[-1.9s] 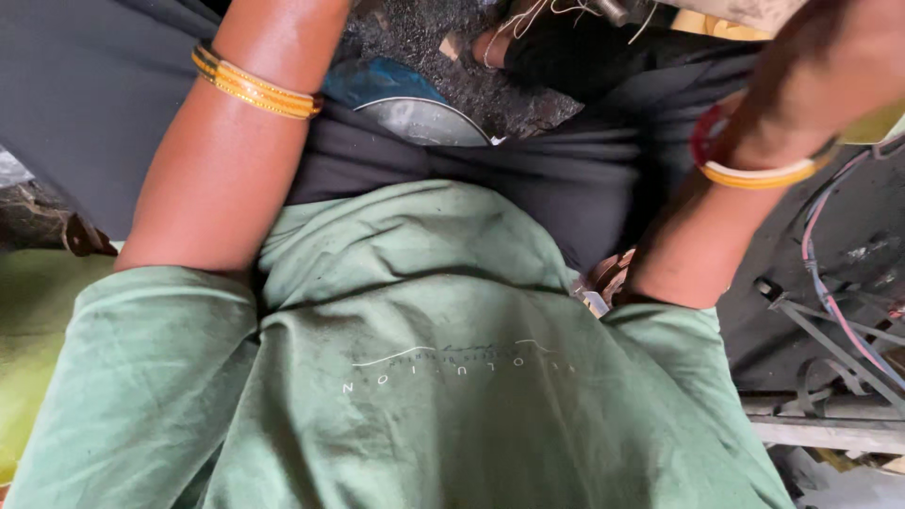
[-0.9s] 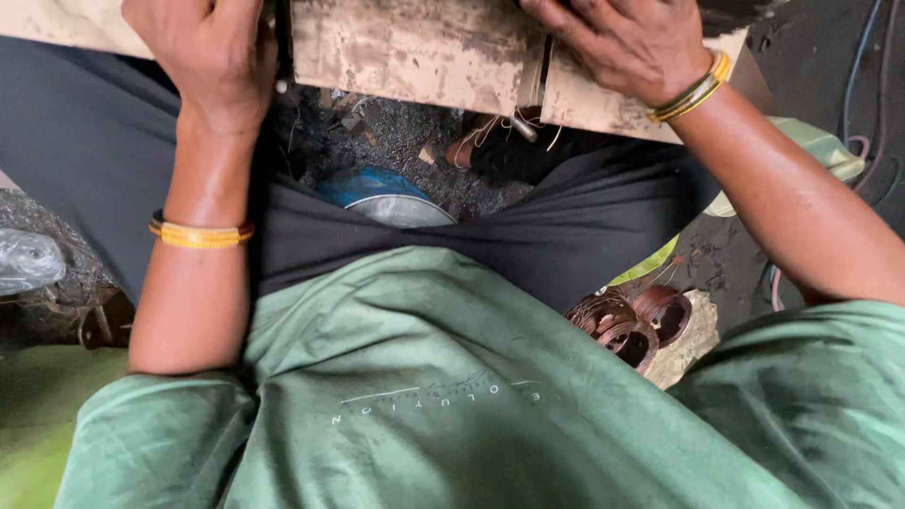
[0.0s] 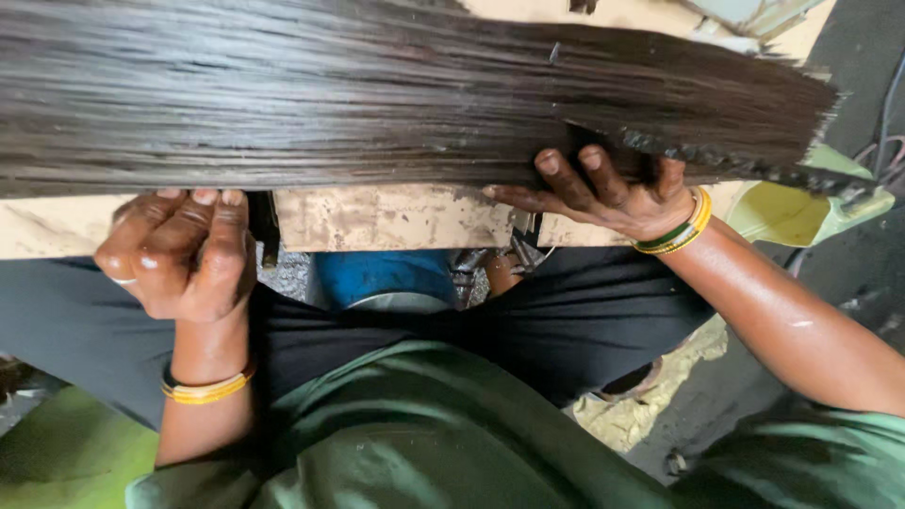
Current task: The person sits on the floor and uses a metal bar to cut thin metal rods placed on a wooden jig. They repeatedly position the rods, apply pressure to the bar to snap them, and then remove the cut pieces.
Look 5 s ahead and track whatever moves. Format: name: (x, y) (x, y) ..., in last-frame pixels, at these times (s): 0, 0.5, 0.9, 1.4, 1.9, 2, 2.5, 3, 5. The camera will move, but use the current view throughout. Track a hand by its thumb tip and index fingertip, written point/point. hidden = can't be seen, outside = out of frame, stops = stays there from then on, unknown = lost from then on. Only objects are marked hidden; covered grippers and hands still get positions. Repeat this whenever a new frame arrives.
grey metal strips with pointed ends: (735, 14) (735, 14) outside outside outside outside outside (491, 167) (462, 161)
left hand: (237, 186)/(238, 210) (222, 144)/(192, 135) outside outside outside outside outside (291, 318)/(313, 319) unknown
right hand: (536, 202)/(505, 190) (638, 141)/(644, 134) outside outside outside outside outside (704, 300)/(799, 260) (475, 208)/(494, 176)

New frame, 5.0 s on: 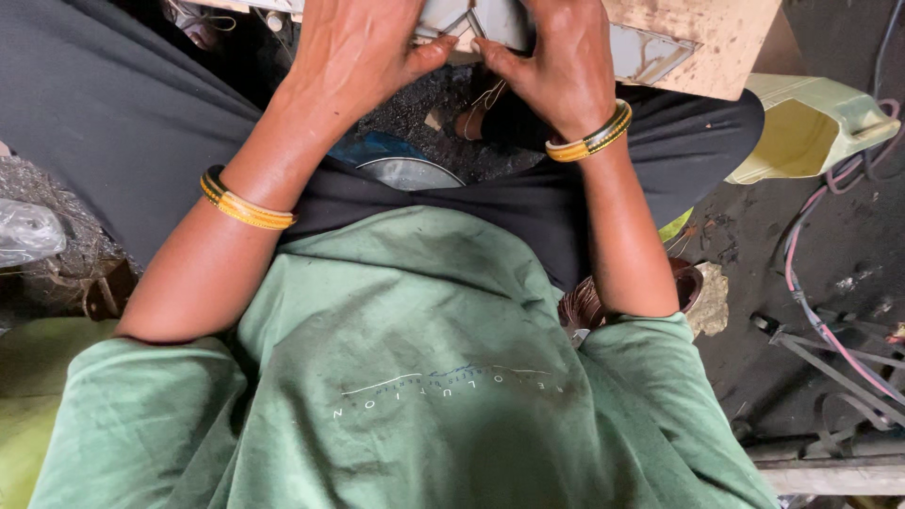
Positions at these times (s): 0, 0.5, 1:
right hand: (491, 48)/outside (496, 40)/outside (489, 52)/(520, 10)

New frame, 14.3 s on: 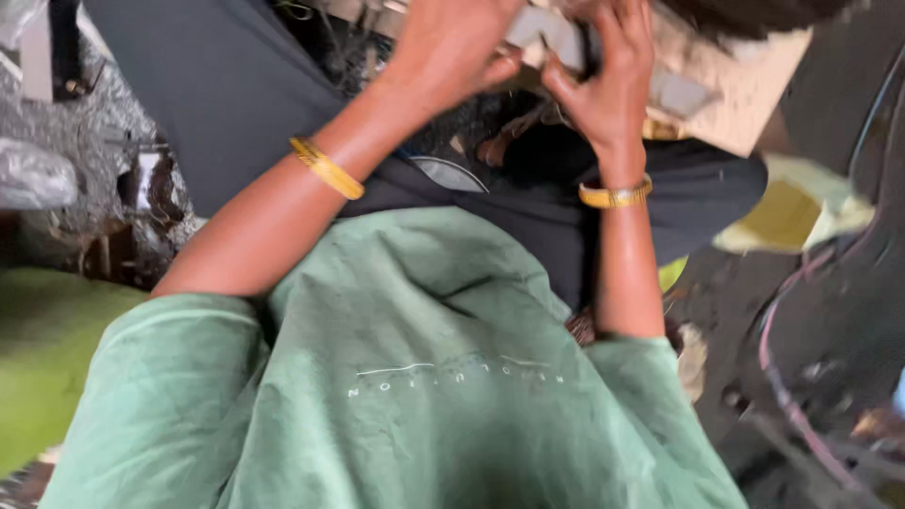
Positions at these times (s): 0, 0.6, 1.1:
grey metal strips with pointed ends: (537, 35) outside outside
right hand: (557, 65)/(579, 27) (614, 32)/outside (634, 45)/outside

